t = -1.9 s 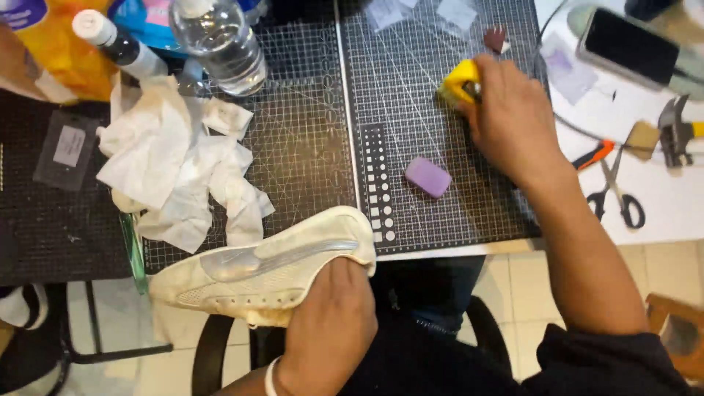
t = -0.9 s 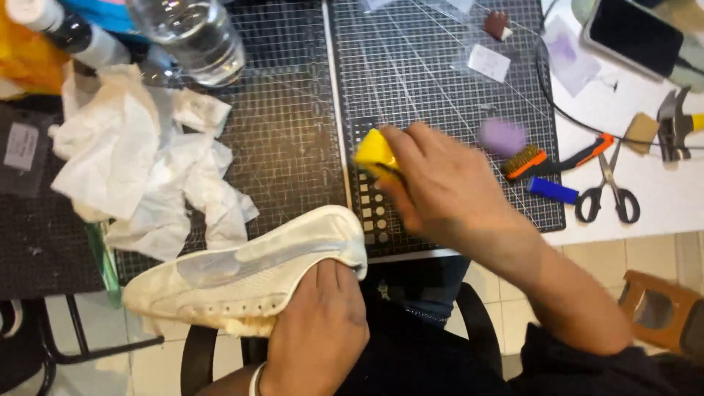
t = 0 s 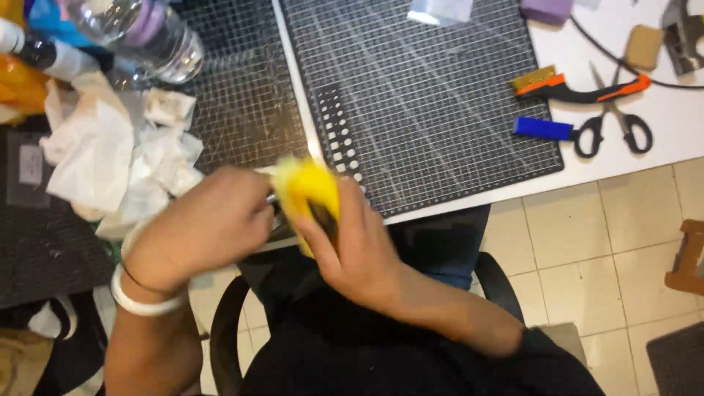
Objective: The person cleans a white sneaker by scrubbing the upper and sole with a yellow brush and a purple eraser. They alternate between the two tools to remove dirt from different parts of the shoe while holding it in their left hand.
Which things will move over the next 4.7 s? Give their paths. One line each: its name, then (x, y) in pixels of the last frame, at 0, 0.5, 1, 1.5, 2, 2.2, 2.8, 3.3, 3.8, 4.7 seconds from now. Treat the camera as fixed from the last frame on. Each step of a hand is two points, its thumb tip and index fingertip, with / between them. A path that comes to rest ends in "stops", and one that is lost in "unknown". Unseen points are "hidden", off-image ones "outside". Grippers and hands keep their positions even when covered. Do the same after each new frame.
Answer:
white sneaker: (267, 204) (218, 240) (141, 267) (132, 279) (212, 268) (219, 266) (214, 271) (203, 267) (211, 217) (176, 307)
yellow brush: (308, 198) (332, 249) (265, 68) (339, 261) (334, 252) (374, 213) (371, 206) (348, 304) (292, 106) hidden
left hand: (261, 216)/(265, 221) (233, 194)/(219, 210) (248, 236)/(245, 241) (242, 235)/(238, 247) (245, 225)/(241, 226) (230, 220)/(225, 227) (231, 227)/(229, 228) (228, 224)/(230, 233) (228, 168)/(235, 186) (191, 349)/(188, 314)
right hand: (316, 230)/(336, 185) (322, 261)/(328, 218) (285, 96)/(291, 74) (340, 273)/(334, 244) (328, 270)/(336, 243) (367, 231)/(376, 211) (364, 240)/(383, 226) (343, 308)/(350, 272) (319, 110)/(282, 100) unknown

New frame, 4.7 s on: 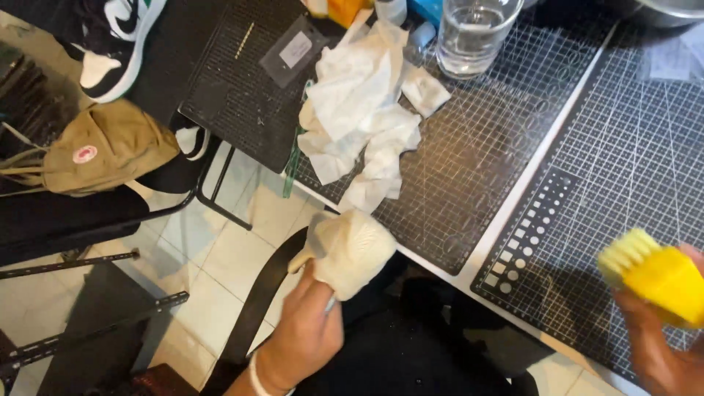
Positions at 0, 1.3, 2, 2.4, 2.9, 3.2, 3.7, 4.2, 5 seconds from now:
white sneaker: (347, 251) (443, 277) (448, 222) (455, 208) (449, 213) (449, 208) (443, 205) (441, 207) (446, 200)
yellow brush: hidden (622, 243) (644, 264) stops
purple eraser: outside outside outside (545, 291) (531, 328) (532, 318) (537, 256) (531, 311) (530, 272)
left hand: (335, 289)/(352, 264) (501, 342)/(481, 329) (483, 303)/(476, 315) (485, 297)/(490, 303) (479, 300)/(487, 303) (475, 297)/(484, 302) (476, 298)/(485, 303) (475, 300)/(483, 300) (477, 293)/(485, 302)

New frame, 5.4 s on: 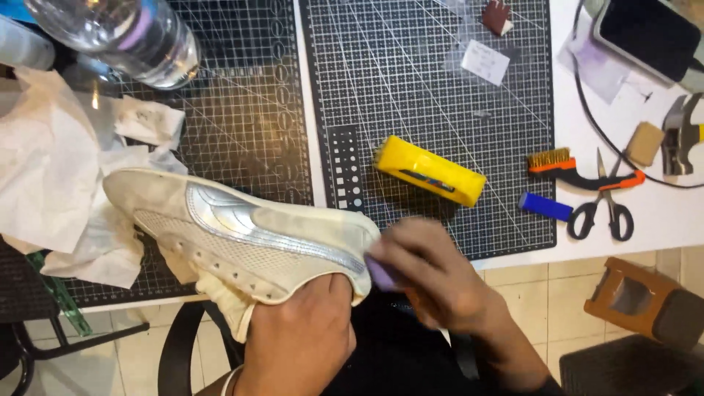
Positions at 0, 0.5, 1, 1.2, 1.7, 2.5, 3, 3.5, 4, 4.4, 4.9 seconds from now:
white sneaker: (242, 236) (280, 255) (289, 245) (303, 240) (330, 228) (339, 215) (341, 210) (339, 210) (337, 216) (330, 223) (324, 218)
purple eraser: (382, 273) (410, 267) (359, 311) (339, 313) (368, 266) (385, 254) (385, 244) (373, 264) (378, 266) (405, 242) (390, 269)
left hand: (321, 304)/(330, 305) (311, 334)/(320, 334) (286, 339)/(283, 293) (289, 319)/(266, 251) (325, 292)/(307, 274) (338, 287)/(320, 264) (336, 282)/(318, 261) (332, 279)/(316, 255) (329, 280)/(311, 247) (315, 283)/(291, 249) (331, 287)/(286, 244)
right hand: (394, 267)/(374, 239) (419, 286)/(393, 242) (352, 333)/(350, 284) (337, 332)/(336, 291) (345, 295)/(362, 261) (365, 288)/(387, 252) (367, 279)/(377, 265) (362, 302)/(379, 257) (363, 296)/(385, 253) (380, 249)/(405, 214) (370, 287)/(380, 243)

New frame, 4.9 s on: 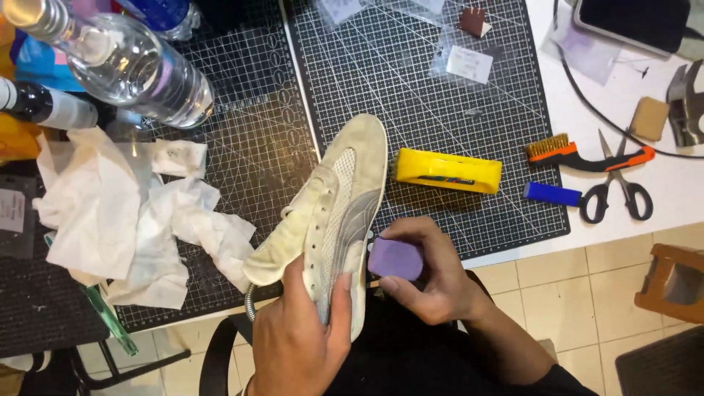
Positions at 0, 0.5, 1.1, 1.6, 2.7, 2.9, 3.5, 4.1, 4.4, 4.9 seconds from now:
white sneaker: (332, 220) (317, 217) (308, 218) (306, 219) (312, 220) (311, 224) (318, 228) (318, 224) (331, 217) (341, 219)
purple eraser: (395, 260) (333, 232) hidden hidden hidden hidden hidden hidden hidden (388, 291)
left hand: (345, 283)/(300, 247) (330, 284)/(293, 250) (319, 283)/(289, 249) (321, 283)/(295, 252) (332, 287)/(309, 252) (329, 286)/(309, 254) (331, 287)/(313, 252) (334, 286)/(314, 246) (342, 285)/(321, 248) (350, 282)/(317, 253)
right hand: (378, 278)/(384, 237) (326, 253)/(340, 247) (308, 270)/(325, 262) (314, 242)/(342, 241) (310, 249)/(337, 241) (321, 256)/(340, 248) (324, 264)/(352, 259) (330, 274)/(355, 264) (340, 263)/(362, 255) (382, 262)/(390, 282)

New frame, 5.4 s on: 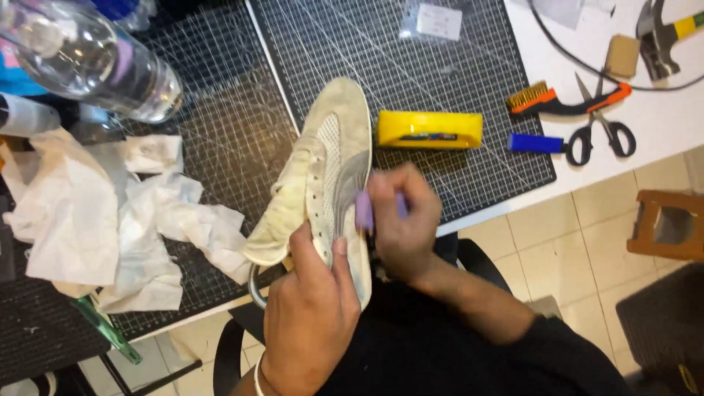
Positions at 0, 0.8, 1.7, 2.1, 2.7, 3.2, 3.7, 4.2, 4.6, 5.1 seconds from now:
white sneaker: (322, 185) (324, 192) (330, 188) (329, 193) (341, 193) (346, 185) (359, 185) (343, 183) (345, 186) (355, 187)
purple eraser: (372, 210) (377, 240) (375, 210) (369, 270) (382, 234) (392, 301) (393, 226) (394, 301) (395, 263) (397, 217)
left hand: (340, 252)/(307, 223) (343, 254)/(308, 226) (348, 251)/(317, 227) (351, 255)/(319, 226) (351, 257)/(319, 219) (347, 253)/(317, 222) (359, 260)/(336, 208) (352, 256)/(328, 202) (350, 256)/(326, 207) (357, 269)/(339, 209)
right hand: (376, 195)/(379, 218) (378, 210)/(383, 229) (376, 188)/(382, 208) (368, 233)/(377, 250) (383, 211)/(391, 235) (375, 268)/(393, 289) (386, 223)/(398, 246) (384, 265)/(402, 287) (371, 287)/(385, 297) (396, 204)/(403, 221)

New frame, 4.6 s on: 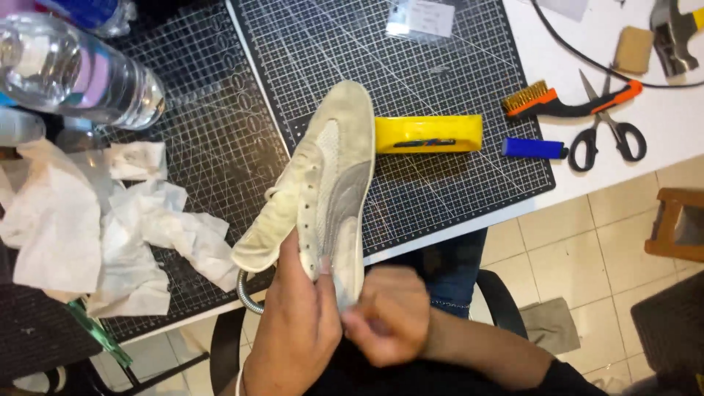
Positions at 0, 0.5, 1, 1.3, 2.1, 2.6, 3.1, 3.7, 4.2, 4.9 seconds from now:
white sneaker: (321, 192) (332, 193) (329, 193) (324, 188) (328, 205) (320, 202) (315, 202) (310, 196) (310, 197) (288, 217)
purple eraser: (375, 274) (377, 224) (367, 303) (366, 270) (359, 310) (360, 277) (363, 248) (368, 212) (366, 282) (393, 213)
left hand: (326, 267)/(301, 215) (334, 280)/(314, 217) (332, 276)/(312, 217) (336, 275)/(310, 218) (338, 272)/(330, 212) (327, 268)/(321, 208) (325, 270)/(308, 212) (328, 269)/(298, 205) (324, 273)/(295, 216) (281, 270)/(275, 210)
right hand: (350, 299)/(366, 307) (376, 212)/(384, 229) (359, 274)/(374, 291) (369, 255)/(375, 273) (357, 284)/(367, 296) (357, 258)/(368, 280) (349, 298)/(360, 307) (366, 193)/(373, 216) (339, 251)/(352, 263) (395, 190)/(387, 199)

